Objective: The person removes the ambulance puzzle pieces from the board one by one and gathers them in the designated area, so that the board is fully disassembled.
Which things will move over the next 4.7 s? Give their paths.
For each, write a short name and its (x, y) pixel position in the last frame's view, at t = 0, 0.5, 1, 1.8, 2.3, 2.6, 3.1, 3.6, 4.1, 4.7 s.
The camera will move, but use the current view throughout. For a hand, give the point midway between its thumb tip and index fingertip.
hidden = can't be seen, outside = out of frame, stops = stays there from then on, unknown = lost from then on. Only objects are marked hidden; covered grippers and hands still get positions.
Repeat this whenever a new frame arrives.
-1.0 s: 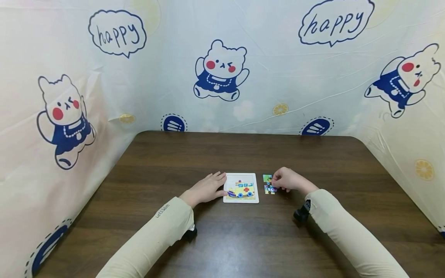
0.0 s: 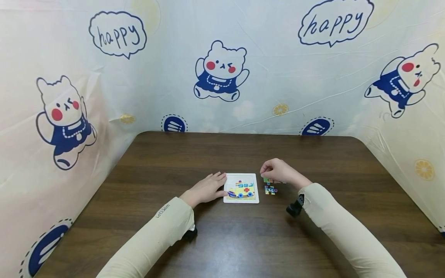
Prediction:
yellow puzzle piece with siren and window: (241, 185) (241, 185) (241, 185) (240, 185) (240, 184) (241, 184) (242, 183) (249, 179) (261, 177) (275, 182)
right hand: (255, 176) (243, 178) (236, 185) (234, 186) (235, 181) (236, 180) (238, 180) (245, 176) (259, 172) (272, 177)

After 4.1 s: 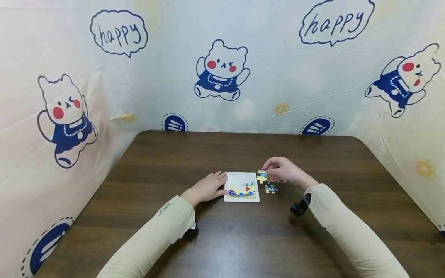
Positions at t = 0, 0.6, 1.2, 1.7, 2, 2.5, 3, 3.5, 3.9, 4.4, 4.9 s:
yellow puzzle piece with siren and window: (262, 176) (276, 181) (283, 188) stops
right hand: (259, 171) (273, 176) (280, 182) (280, 185) (280, 184) (281, 183) (272, 175) (255, 175) (246, 181) (242, 187) (242, 187)

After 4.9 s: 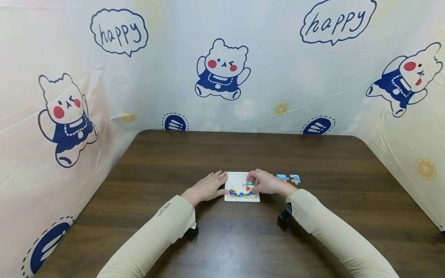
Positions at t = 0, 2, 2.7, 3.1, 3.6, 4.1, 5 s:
red cross puzzle piece: (250, 185) (275, 175) (291, 182) (297, 186) stops
right hand: (242, 187) (272, 172) (289, 179) (293, 183) (295, 186) (295, 188) (280, 175)

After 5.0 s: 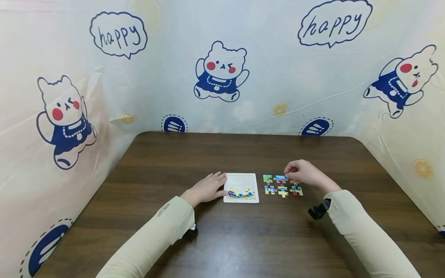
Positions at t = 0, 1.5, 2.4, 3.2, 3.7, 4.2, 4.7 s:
yellow corner puzzle piece with purple bumper: (232, 195) (232, 195) (232, 194) (232, 193) (235, 191) (247, 186) (261, 187)
right hand: (279, 176) (229, 193) (228, 192) (228, 191) (232, 189) (245, 185) (259, 186)

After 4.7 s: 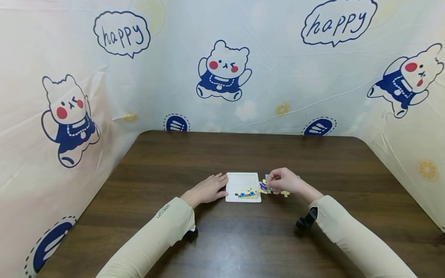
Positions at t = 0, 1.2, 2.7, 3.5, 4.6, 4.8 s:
yellow corner puzzle piece with purple bumper: (264, 186) (274, 203) stops
right hand: (262, 186) (271, 199) (246, 189) (239, 195) stops

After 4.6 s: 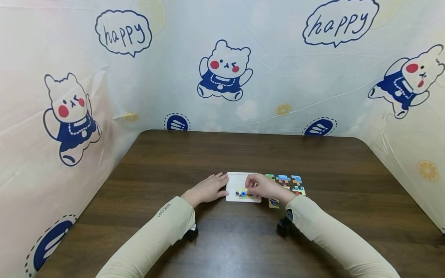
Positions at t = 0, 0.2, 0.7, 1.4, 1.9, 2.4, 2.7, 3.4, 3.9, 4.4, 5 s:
yellow puzzle piece with blue front wheel: (243, 194) (243, 194) (244, 192) (261, 184) (274, 185) (284, 191) (287, 197) (288, 203) stops
right hand: (240, 191) (241, 191) (242, 191) (259, 182) (272, 183) (282, 189) (285, 193) (285, 200) (285, 200) (282, 195) (267, 189)

